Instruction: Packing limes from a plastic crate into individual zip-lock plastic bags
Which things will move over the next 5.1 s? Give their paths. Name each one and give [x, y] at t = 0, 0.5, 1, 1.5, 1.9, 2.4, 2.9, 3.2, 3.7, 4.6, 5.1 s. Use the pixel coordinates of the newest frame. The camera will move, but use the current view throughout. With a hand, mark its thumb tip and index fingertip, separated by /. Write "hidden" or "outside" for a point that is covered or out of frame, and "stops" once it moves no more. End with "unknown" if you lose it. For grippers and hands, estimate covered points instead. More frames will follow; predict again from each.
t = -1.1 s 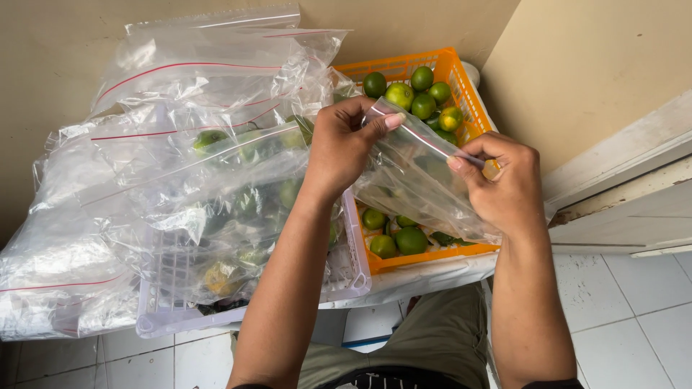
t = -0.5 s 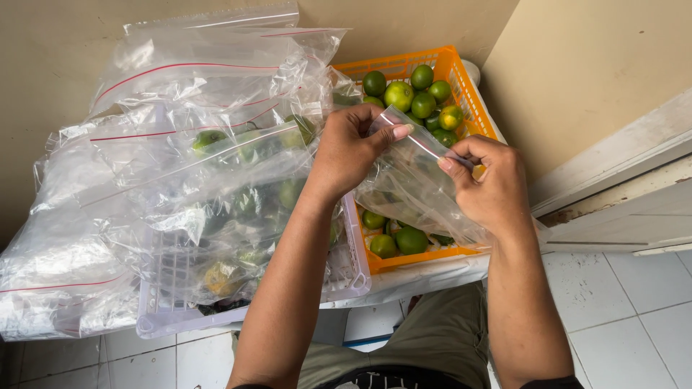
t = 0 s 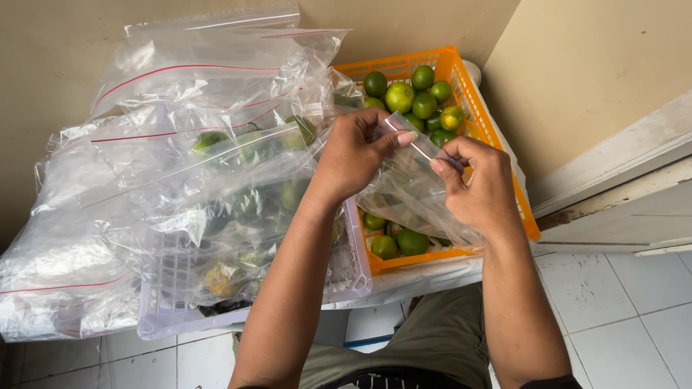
clear zip-lock bag with limes: [413, 192] [408, 196] [407, 196] [406, 197] [407, 197] [407, 197] [409, 196] [410, 195] [411, 188] [414, 178] [427, 168]
left hand: [409, 137]/[402, 133] [414, 144]/[407, 141] [417, 149]/[409, 147] [414, 145]/[410, 145] [415, 146]/[413, 144] [415, 139]/[410, 141] [409, 138]/[402, 141] [421, 153]/[410, 148] [410, 135]/[399, 135] [397, 118]/[380, 112] [380, 104]/[363, 110]
right hand: [436, 158]/[437, 164] [429, 152]/[432, 161] [426, 151]/[426, 158] [425, 148]/[427, 155] [419, 146]/[420, 154] [413, 150]/[416, 157] [421, 152]/[424, 155] [427, 155]/[428, 163] [433, 154]/[433, 159] [448, 163]/[447, 161] [478, 150]/[500, 162]

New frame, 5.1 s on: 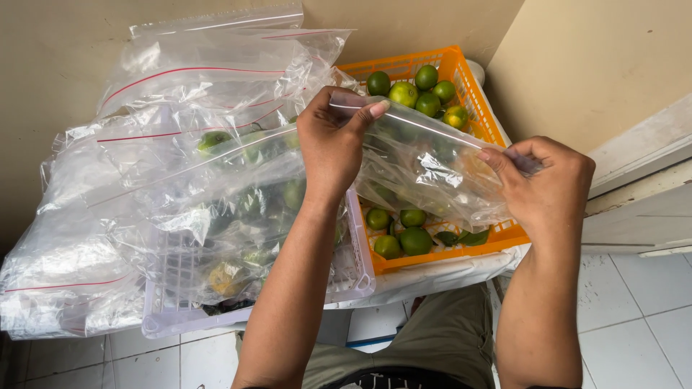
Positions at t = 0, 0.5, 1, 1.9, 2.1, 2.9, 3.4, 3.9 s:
clear zip-lock bag with limes: [430, 168] [444, 162] [459, 142] [458, 124] [454, 123] [436, 130] [446, 148] [437, 138]
left hand: [384, 103]/[366, 109] [381, 98]/[360, 105] [397, 138]/[377, 149] [387, 168]/[377, 141] [381, 153]/[372, 158] [404, 123]/[378, 131] [404, 166]/[401, 153] [387, 134]/[391, 132]
right hand: [482, 150]/[503, 161] [532, 132]/[544, 139] [610, 103]/[620, 114] [495, 151]/[498, 155] [466, 167]/[495, 146] [508, 154]/[495, 158] [522, 149]/[517, 139] [503, 154]/[488, 164]

